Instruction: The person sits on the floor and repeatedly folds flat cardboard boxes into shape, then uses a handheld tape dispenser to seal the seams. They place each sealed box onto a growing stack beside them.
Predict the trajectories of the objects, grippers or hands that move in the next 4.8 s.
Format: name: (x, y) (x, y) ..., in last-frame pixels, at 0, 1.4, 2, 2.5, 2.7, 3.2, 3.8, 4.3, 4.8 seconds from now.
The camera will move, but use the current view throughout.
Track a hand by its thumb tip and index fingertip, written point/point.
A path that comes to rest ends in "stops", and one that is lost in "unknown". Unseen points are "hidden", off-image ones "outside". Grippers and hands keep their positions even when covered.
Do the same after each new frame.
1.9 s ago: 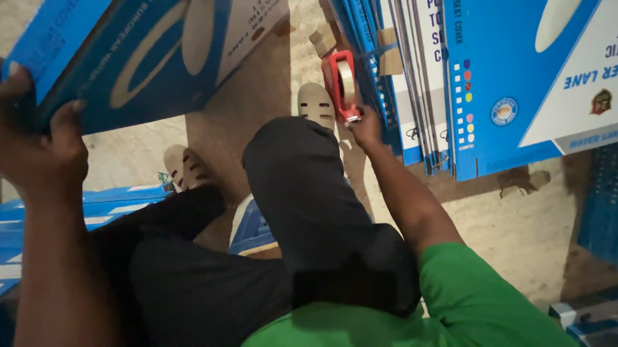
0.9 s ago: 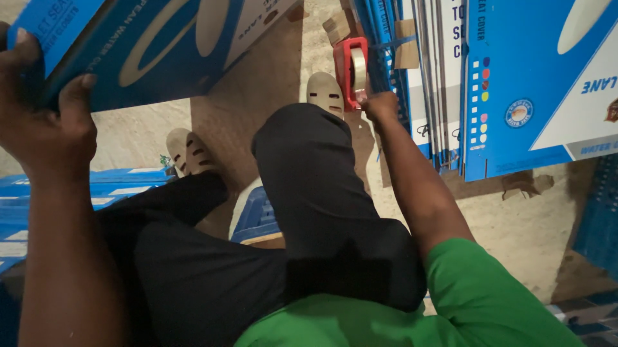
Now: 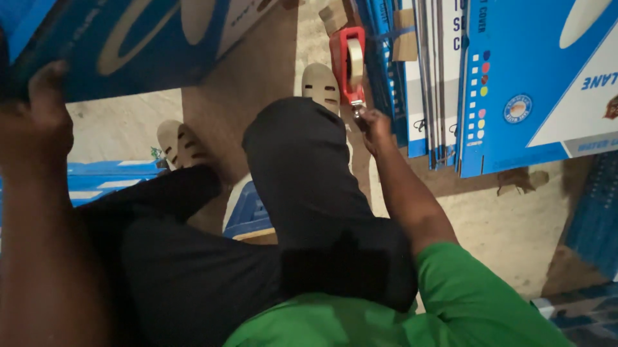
blue toilet seat cover box: (140, 39) outside outside outside outside (174, 30) outside outside outside
red tape dispenser: (352, 64) (352, 116) stops
left hand: (53, 81)/(42, 55) (63, 57)/(3, 19) (74, 61)/(7, 44) (62, 56)/outside (68, 56)/(2, 35) (73, 66)/(9, 17) unknown
right hand: (362, 113)/(362, 114) (35, 3)/(74, 23) (134, 28)/outside (60, 18)/outside outside (274, 73)/(286, 50) (305, 71)/(315, 56) (293, 92)/(302, 72) (391, 111)/(409, 96)

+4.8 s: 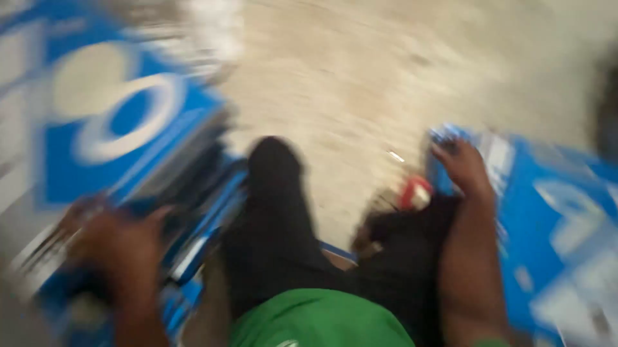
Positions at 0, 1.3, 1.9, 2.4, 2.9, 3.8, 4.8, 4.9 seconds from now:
blue toilet seat cover box: (565, 241) (538, 192) outside (524, 47) (347, 73) (326, 62) (328, 77) (320, 73)
left hand: (169, 210)/(101, 201) (341, 166)/(338, 149) (371, 129)/(365, 113) (393, 59)/(370, 4) (286, 50)/(263, 44) (269, 46)/(247, 56) (301, 77)/(268, 48) (299, 80)/(279, 50)
right hand: (434, 150)/(442, 149) (462, 259)/(488, 247) outside (557, 144)/(563, 135) (445, 87)/(446, 82) (363, 105)/(373, 64) (319, 69)/(312, 61) (316, 68)/(305, 65)

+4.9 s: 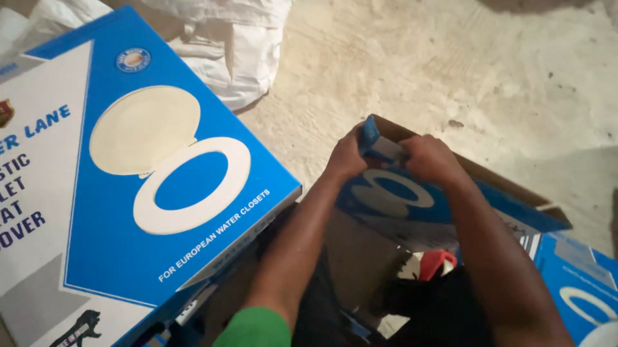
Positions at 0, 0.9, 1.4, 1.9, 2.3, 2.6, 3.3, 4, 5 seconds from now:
blue toilet seat cover box: (435, 198) (413, 194) (413, 190) (416, 190) (412, 195) (410, 196) (422, 211) (431, 214) (423, 205)
left hand: (385, 165)/(374, 130) (356, 156)/(353, 136) (362, 148)/(351, 116) (371, 138)/(359, 119) (369, 134)/(354, 122) (364, 136)/(347, 117) (371, 148)/(368, 124) (420, 211)/(443, 172) (419, 209)/(447, 188)
right hand: (408, 163)/(397, 154) (503, 218)/(520, 193) (495, 211)/(529, 204) (506, 198)/(506, 194) (499, 200)/(511, 202) (484, 196)/(528, 192) (443, 214)/(452, 188) (480, 211)/(511, 200) (533, 263)/(524, 255)

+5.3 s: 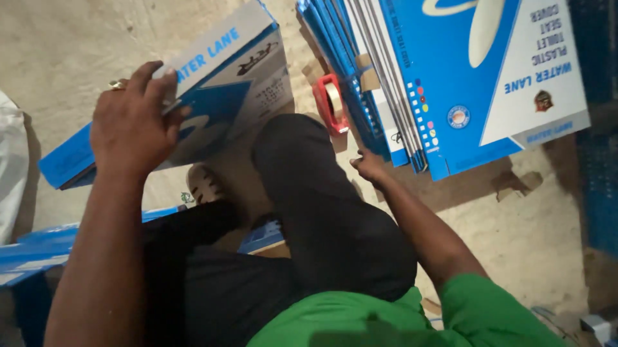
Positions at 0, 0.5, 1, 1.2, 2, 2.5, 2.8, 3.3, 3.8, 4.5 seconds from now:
red tape dispenser: (330, 103) (336, 106) (336, 106) (337, 109) (341, 109) (344, 116) (346, 122) (340, 106) (336, 105) (335, 108)
left hand: (187, 113)/(171, 76) (193, 123)/(178, 89) (192, 121)/(180, 86) (194, 121)/(180, 87) (191, 120)/(173, 93) (183, 122)/(169, 103) (177, 124)/(165, 103) (178, 126)/(170, 102) (167, 125)/(155, 106) (165, 129)/(150, 114)
right hand: (351, 162)/(357, 152) (342, 130)/(347, 124) (345, 124)/(354, 127) (348, 127)/(350, 130) (349, 129)/(356, 134) (347, 137)/(350, 143) (350, 146)/(350, 150) (349, 130)/(350, 134) (352, 143)/(348, 136) (345, 142)/(344, 143)

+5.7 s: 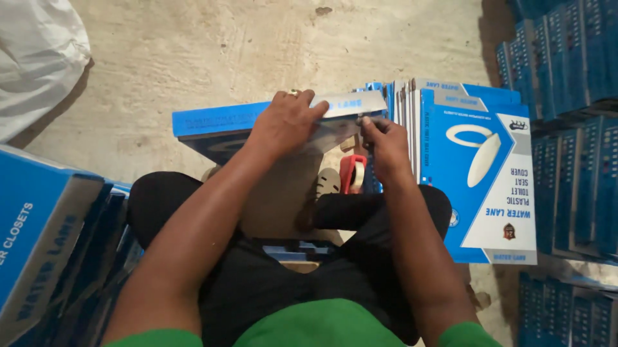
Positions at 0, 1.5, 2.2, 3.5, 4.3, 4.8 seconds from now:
blue toilet seat cover box: (280, 130) (282, 132) (279, 129) (313, 76) (306, 87) (298, 99)
red tape dispenser: (353, 174) (353, 174) (353, 174) (353, 174) (369, 174) (364, 177)
left hand: (314, 124)/(326, 110) (316, 124)/(336, 109) (315, 122)/(338, 108) (243, 106)/(244, 71) (240, 113)/(250, 84) (245, 112)/(256, 84)
right hand: (364, 122)/(358, 125) (356, 122)/(384, 114) (365, 107)/(378, 89) (382, 198)/(380, 193) (358, 198)/(361, 195) (361, 197)/(366, 202)

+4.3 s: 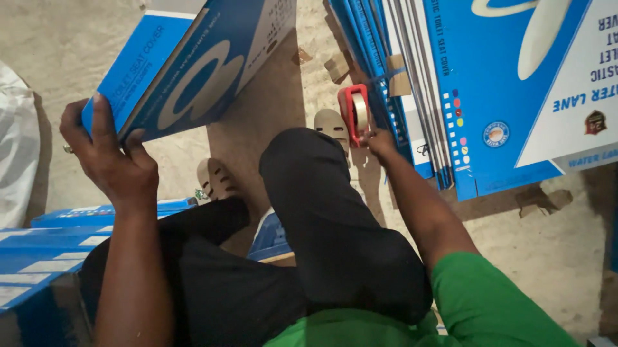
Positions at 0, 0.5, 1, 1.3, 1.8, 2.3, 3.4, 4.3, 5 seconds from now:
blue toilet seat cover box: (198, 63) (195, 85) (186, 93) (170, 100) (155, 99) (155, 56) (153, 52) (154, 90) (209, 104)
left hand: (132, 138)/(105, 104) (137, 134)/(110, 104) (127, 143)/(106, 116) (120, 140)/(97, 112) (115, 125)/(79, 103) (118, 129)/(92, 112) (119, 131)/(92, 114) (139, 136)/(90, 124) (172, 131)/(144, 71)
right hand: (360, 141)/(362, 136) (361, 140)/(370, 142) (360, 136)/(364, 143) (364, 145)/(364, 145) (361, 159)/(361, 159) (228, 94)/(229, 90) (159, 88)/(114, 53) (298, 132)/(303, 114) (311, 175)/(308, 151)

